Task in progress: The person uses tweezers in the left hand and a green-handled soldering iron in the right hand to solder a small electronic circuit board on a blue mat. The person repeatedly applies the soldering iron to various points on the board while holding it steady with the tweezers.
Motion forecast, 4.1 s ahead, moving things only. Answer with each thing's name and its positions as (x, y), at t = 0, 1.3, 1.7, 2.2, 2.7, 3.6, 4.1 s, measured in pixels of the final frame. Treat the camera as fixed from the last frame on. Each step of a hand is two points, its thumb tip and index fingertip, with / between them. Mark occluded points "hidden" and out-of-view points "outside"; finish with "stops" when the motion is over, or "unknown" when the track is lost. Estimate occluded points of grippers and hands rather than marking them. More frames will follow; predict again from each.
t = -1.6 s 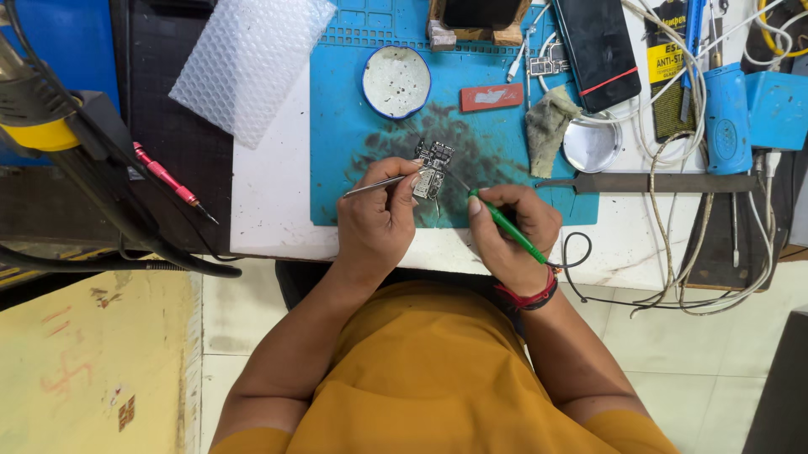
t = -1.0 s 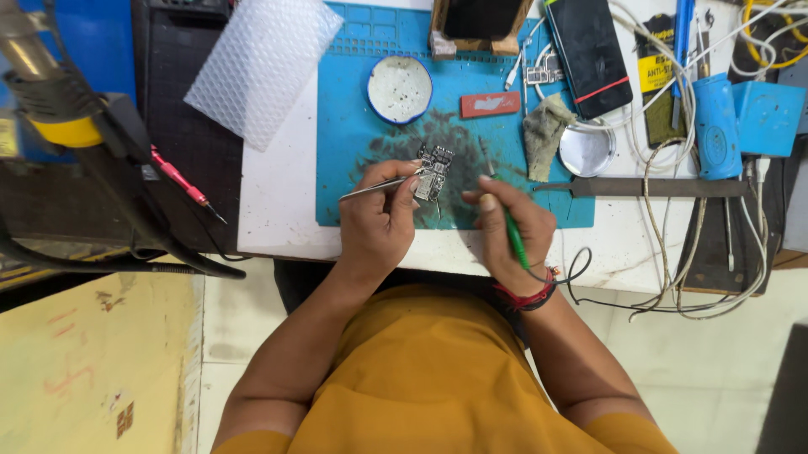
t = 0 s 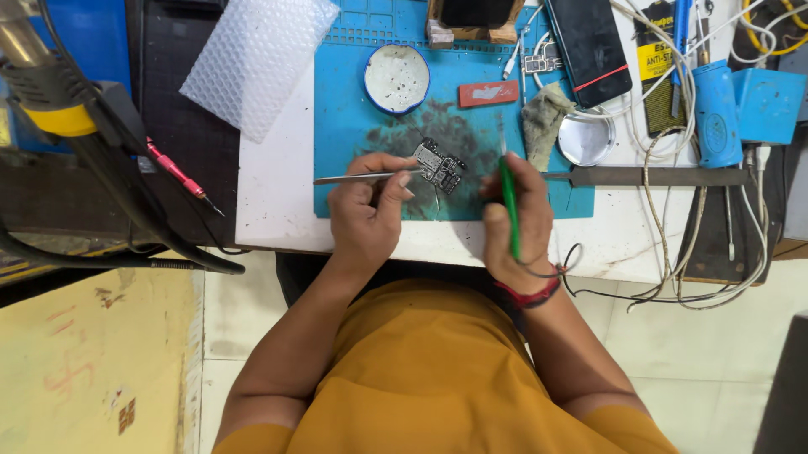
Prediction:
metal tweezers: (369, 177) (387, 188) stops
green-handled soldering iron: (509, 192) (499, 226) stops
left hand: (404, 174)/(402, 164) (421, 181)/(418, 173) stops
right hand: (488, 200)/(510, 162) (485, 216)/(488, 209) stops

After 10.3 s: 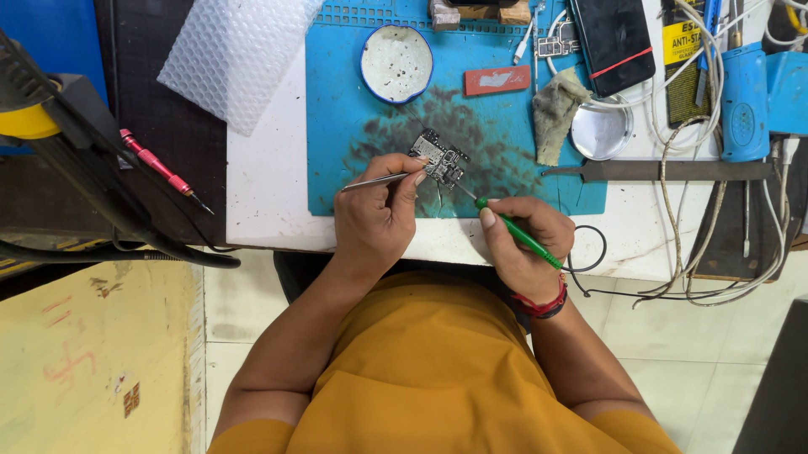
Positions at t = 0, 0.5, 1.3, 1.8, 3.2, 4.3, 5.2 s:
metal tweezers: (383, 180) (384, 180) (383, 180) (382, 180) (380, 180) (380, 178) (354, 177)
green-handled soldering iron: (505, 221) (505, 220) (502, 218) (499, 220) (498, 218) (504, 221) (474, 190)
left hand: (420, 171)/(417, 162) (420, 172)/(417, 163) (419, 171)/(417, 162) (416, 171)/(415, 164) (416, 170)/(412, 162) (416, 169)/(413, 160) (388, 168)/(385, 152)
right hand: (490, 212)/(494, 206) (491, 209)/(495, 202) (487, 209)/(492, 200) (484, 212)/(489, 203) (482, 211)/(487, 201) (489, 210)/(494, 204) (469, 204)/(459, 168)

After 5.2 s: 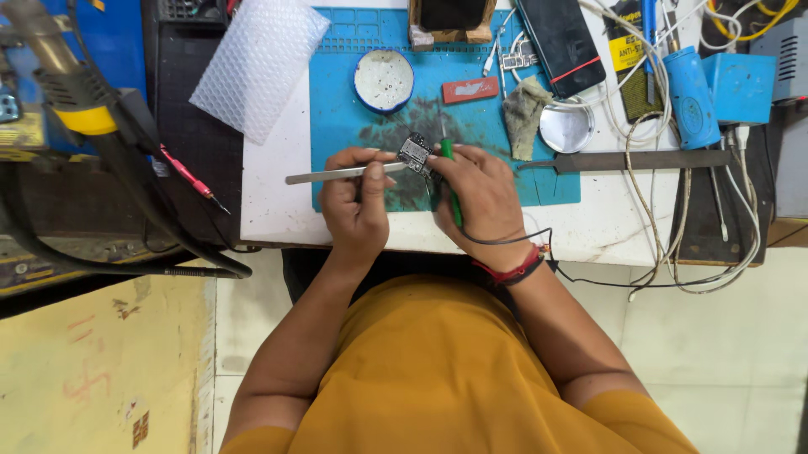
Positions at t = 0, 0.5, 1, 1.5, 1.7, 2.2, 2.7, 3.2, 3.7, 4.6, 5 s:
metal tweezers: (347, 173) (347, 193) (351, 174) (361, 166) (366, 167) (371, 172) stops
green-handled soldering iron: (451, 180) (466, 173) (511, 202) (504, 221) (495, 195) (478, 201) (476, 204) (477, 205) (480, 207) (482, 208) (488, 200)
left hand: (376, 165)/(373, 152) (377, 182)/(371, 169) (383, 167)/(386, 156) (392, 155)/(391, 149) (399, 160)/(397, 152) (402, 162)/(398, 155) stops
right hand: (449, 196)/(435, 160) (440, 185)/(445, 164) (500, 187)/(505, 185) (490, 208)/(498, 209) (482, 187)/(488, 180) (464, 195)/(474, 190) (461, 198)/(472, 192) (461, 198)/(472, 195) (464, 199)/(474, 196) (466, 198)/(477, 198) (473, 193)/(474, 179)

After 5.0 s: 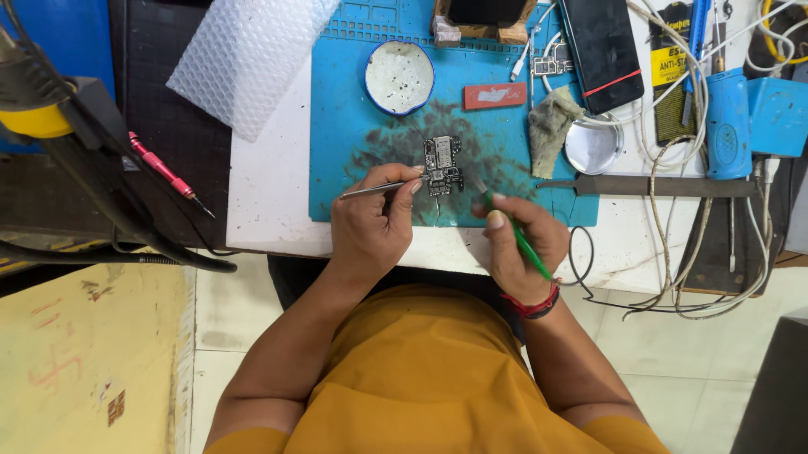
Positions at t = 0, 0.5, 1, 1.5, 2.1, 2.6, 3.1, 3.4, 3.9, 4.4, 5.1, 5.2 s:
green-handled soldering iron: (510, 224) (466, 198) (503, 206) (532, 187) (534, 162) (506, 220) (497, 220) stops
small circuit board: (443, 165) (426, 159) (429, 152) stops
right hand: (494, 214)/(496, 200) (442, 214)/(451, 174) (494, 204)/(492, 186) (519, 178)/(527, 166) (522, 155)/(532, 144) (494, 213)/(502, 204) (482, 212)/(491, 205) stops

